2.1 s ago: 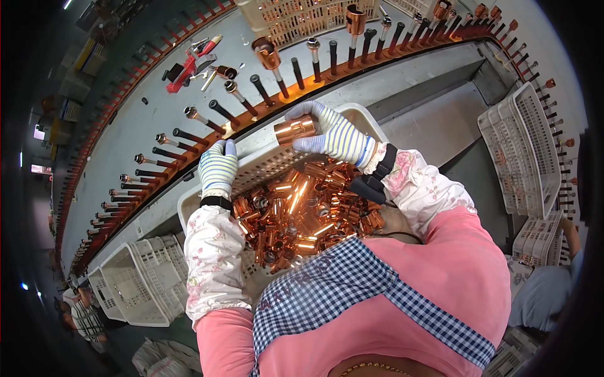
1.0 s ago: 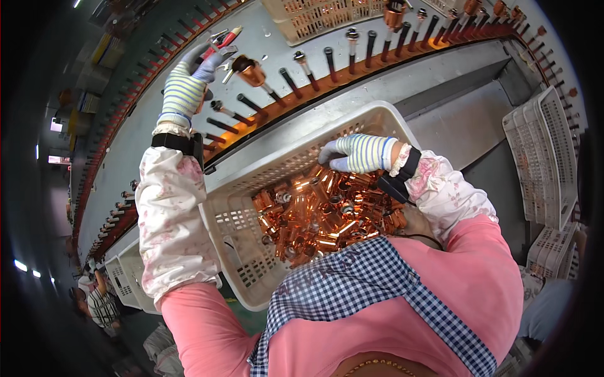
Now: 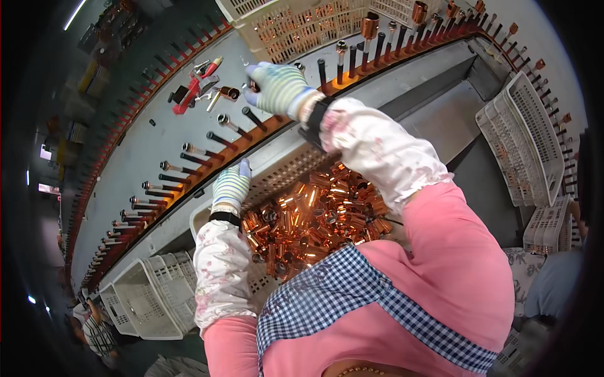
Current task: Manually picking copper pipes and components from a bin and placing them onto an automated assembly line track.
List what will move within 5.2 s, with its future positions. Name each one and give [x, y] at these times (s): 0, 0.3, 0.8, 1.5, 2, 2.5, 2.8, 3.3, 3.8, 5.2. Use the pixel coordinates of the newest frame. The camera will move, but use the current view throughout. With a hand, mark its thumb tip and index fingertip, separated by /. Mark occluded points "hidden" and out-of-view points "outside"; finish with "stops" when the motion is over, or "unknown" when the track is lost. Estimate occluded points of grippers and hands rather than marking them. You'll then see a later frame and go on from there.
copper tube sleeve: [254, 85] [318, 147] [307, 158] hidden hidden hidden hidden hidden hidden hidden
copper tube sleeve: [370, 25] [370, 25] [370, 25] hidden hidden [330, 158] [324, 174] hidden hidden hidden
copper tube sleeve: [420, 11] [420, 11] [420, 11] [420, 11] [257, 109] [292, 147] [285, 155] hidden hidden hidden
copper tube sleeve: hidden hidden [416, 20] [416, 20] [416, 20] [416, 20] [416, 20] [194, 124] hidden hidden
copper tube sleeve: hidden hidden hidden hidden [414, 17] [414, 17] [414, 17] [414, 17] [414, 17] [329, 163]
copper tube sleeve: hidden hidden hidden hidden hidden hidden hidden [374, 24] [374, 24] [297, 141]
right hand: [246, 91]/[257, 81] [320, 152]/[317, 124] [319, 164]/[308, 136] [237, 141]/[224, 138] [260, 115]/[266, 110] [306, 125]/[295, 125] [297, 158]/[289, 137] [224, 159]/[207, 121] [220, 165]/[207, 155] [311, 123]/[298, 134]

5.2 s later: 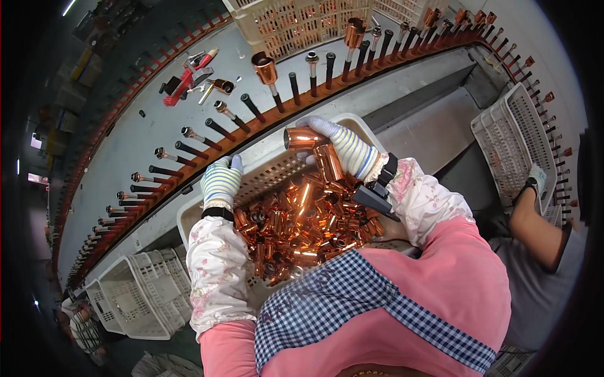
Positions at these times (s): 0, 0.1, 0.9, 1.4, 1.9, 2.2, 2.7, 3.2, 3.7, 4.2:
copper tube sleeve: [303, 138] [303, 140] [331, 97] [350, 101] hidden hidden hidden hidden hidden hidden
copper tube sleeve: hidden hidden hidden [409, 18] [409, 18] [409, 18] [284, 46] hidden hidden hidden
copper tube sleeve: hidden hidden hidden hidden hidden [403, 17] [403, 17] [308, 35] hidden hidden
copper tube sleeve: hidden hidden hidden hidden hidden hidden hidden [390, 18] [390, 18] [293, 62]
left hand: [236, 156]/[230, 160] [236, 157]/[230, 161] [197, 95]/[196, 83] [285, 194]/[289, 179] [298, 225]/[307, 219] [237, 73]/[215, 46] [275, 58]/[281, 37] [299, 229]/[303, 205] [225, 165]/[219, 174] [227, 168]/[224, 177]
right hand: [312, 119]/[296, 131] [308, 126]/[296, 129] [316, 141]/[306, 104] [321, 136]/[310, 110] [316, 165]/[305, 166] [316, 136]/[304, 137] [311, 131]/[300, 130] [299, 41]/[301, 19] [295, 215]/[276, 207] [279, 75]/[283, 59]

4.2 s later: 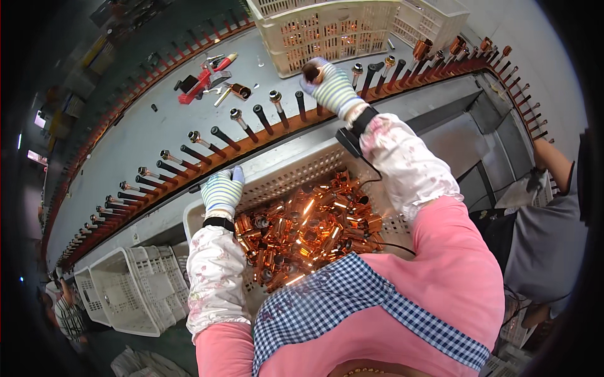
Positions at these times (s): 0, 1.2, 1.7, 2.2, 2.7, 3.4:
copper tube sleeve: [312, 72] [329, 126] [326, 125] [335, 115] [339, 109] [327, 148]
copper tube sleeve: [458, 44] [458, 44] [458, 44] [458, 44] [247, 94] hidden
left hand: [237, 167]/[231, 176] [235, 165]/[227, 171] [232, 167]/[225, 171] [229, 85]/[215, 73] [249, 106]/[246, 94] [312, 208]/[316, 193]
right hand: [297, 83]/[302, 68] [347, 114]/[323, 128] [346, 116]/[321, 122] [336, 129]/[339, 104] [340, 124]/[344, 100] [337, 153]/[320, 131]

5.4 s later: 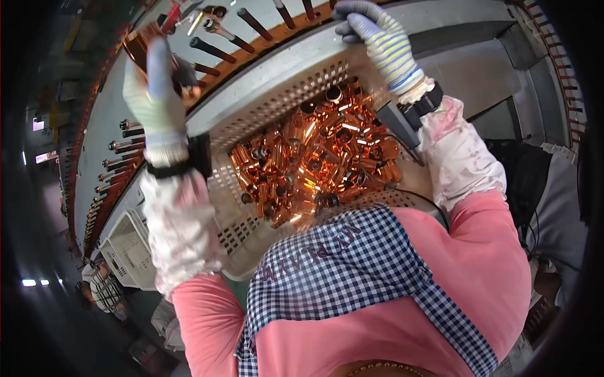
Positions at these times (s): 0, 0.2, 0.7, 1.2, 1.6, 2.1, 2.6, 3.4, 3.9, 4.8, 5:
copper tube sleeve: [146, 49] [244, 148] hidden hidden hidden hidden hidden hidden hidden hidden hidden
copper tube sleeve: hidden hidden hidden hidden hidden hidden hidden hidden [229, 4] [246, 50] [224, 67]
copper tube sleeve: hidden hidden hidden hidden hidden hidden hidden hidden outside [216, 21] [189, 36]
left hand: [160, 39]/[169, 47] [254, 159]/[240, 146] [282, 168]/[280, 135] [325, 203]/[338, 187] [254, 178]/[256, 165] [190, 123]/[191, 124] [205, 123]/[200, 123] [168, 64]/[187, 47] [207, 107]/[207, 120] [206, 119]/[205, 129] [207, 116]/[206, 126]
right hand: [349, 15]/[335, 8] [349, 12]/[336, 5] [340, 18]/[327, 11] [328, 30]/[315, 25] [350, 17]/[342, 8] [360, 13]/[350, 5] [359, 19]/[351, 11] [358, 14]/[350, 7] outside [221, 27]/[231, 19] [197, 43]/[204, 37]

